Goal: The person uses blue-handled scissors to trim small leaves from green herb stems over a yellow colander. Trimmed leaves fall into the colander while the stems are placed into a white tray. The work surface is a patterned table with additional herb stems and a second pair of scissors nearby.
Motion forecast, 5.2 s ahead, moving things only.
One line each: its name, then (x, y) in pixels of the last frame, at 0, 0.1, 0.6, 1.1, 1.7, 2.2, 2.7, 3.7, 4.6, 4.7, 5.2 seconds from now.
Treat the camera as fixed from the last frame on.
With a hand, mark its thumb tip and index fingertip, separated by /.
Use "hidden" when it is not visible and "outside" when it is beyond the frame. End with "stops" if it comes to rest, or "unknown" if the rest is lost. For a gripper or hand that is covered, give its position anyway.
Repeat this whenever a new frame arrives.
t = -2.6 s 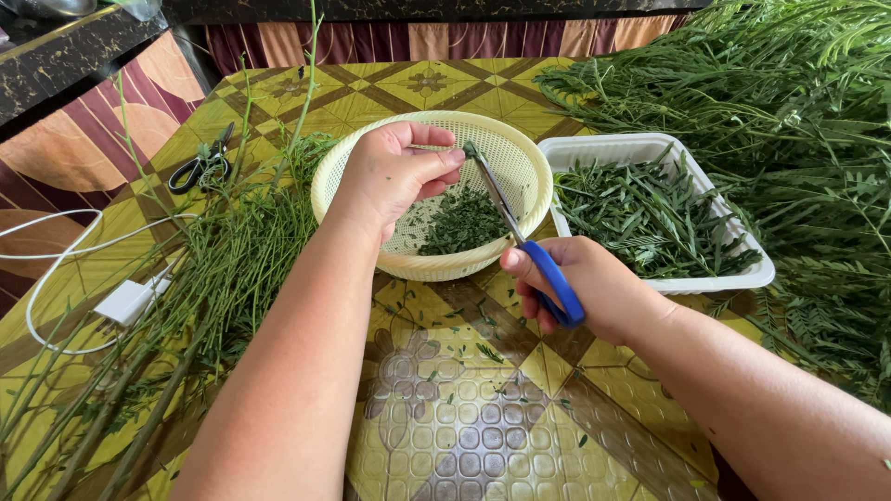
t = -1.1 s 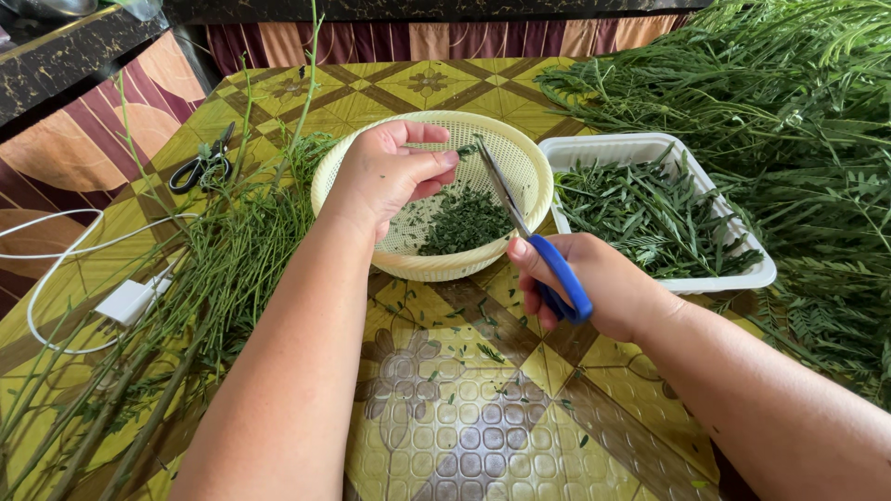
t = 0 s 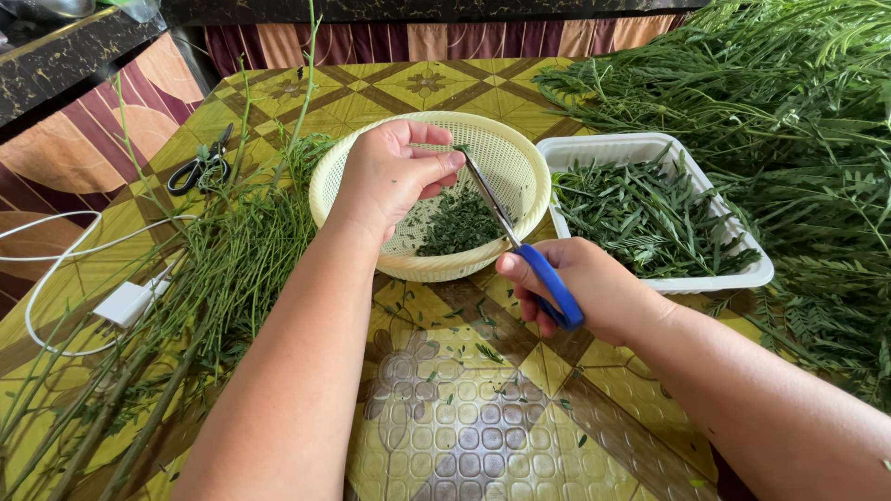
blue-handled scissors: (521, 249) (525, 245) (525, 247) (705, 113) (738, 90) (760, 76) (761, 77) (774, 70) (639, 135) (611, 153) (555, 218)
bunch of narrow green leaves: hidden hidden hidden hidden hidden hidden hidden (657, 149) (550, 123) (524, 136) (454, 134)
left hand: (458, 157)/(448, 141) (459, 155)/(447, 139) (464, 159)/(452, 143) (581, 221)/(593, 204) (646, 244)/(660, 240) (668, 197)/(669, 195) (645, 214)/(653, 213) (653, 139)/(647, 145) (535, 129)/(550, 114) (507, 142)/(504, 121) (435, 144)/(434, 144)
right hand: (502, 259)/(523, 300) (504, 256)/(523, 296) (501, 262)/(521, 294) (658, 141)/(682, 172) (689, 119)/(714, 151) (707, 98)/(722, 128) (708, 98)/(721, 130) (719, 89)/(729, 123) (598, 167)/(615, 183) (571, 186)/(589, 205) (536, 225)/(531, 257)

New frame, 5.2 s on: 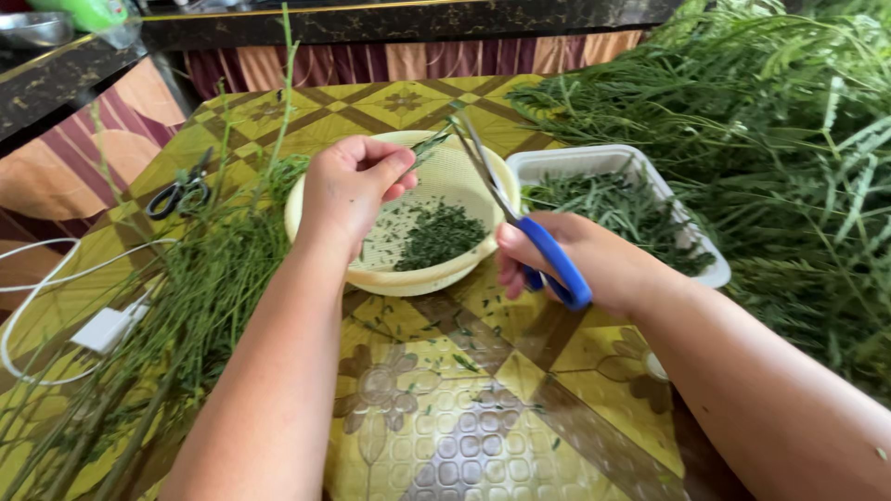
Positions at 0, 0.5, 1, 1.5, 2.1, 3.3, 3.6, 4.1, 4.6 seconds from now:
blue-handled scissors: (521, 223) (513, 251) (517, 244) (512, 250) (504, 257) stops
bunch of narrow green leaves: (425, 147) (436, 174) (430, 168) (435, 170) (439, 174) (447, 181) (450, 177) (442, 175) (442, 177)
left hand: (407, 157)/(407, 157) (419, 175)/(420, 170) (412, 169)/(414, 167) (420, 170)/(420, 169) (426, 173)/(427, 170) (437, 174)/(440, 167) (440, 179)/(446, 167) (431, 172)/(433, 170) (436, 174)/(435, 174)
right hand: (501, 230)/(501, 261) (495, 259)/(511, 302) (504, 246)/(511, 296) (493, 257)/(507, 300) (487, 263)/(501, 308) (481, 271)/(497, 314) (486, 262)/(498, 304) (488, 265)/(502, 306) (483, 273)/(503, 309)

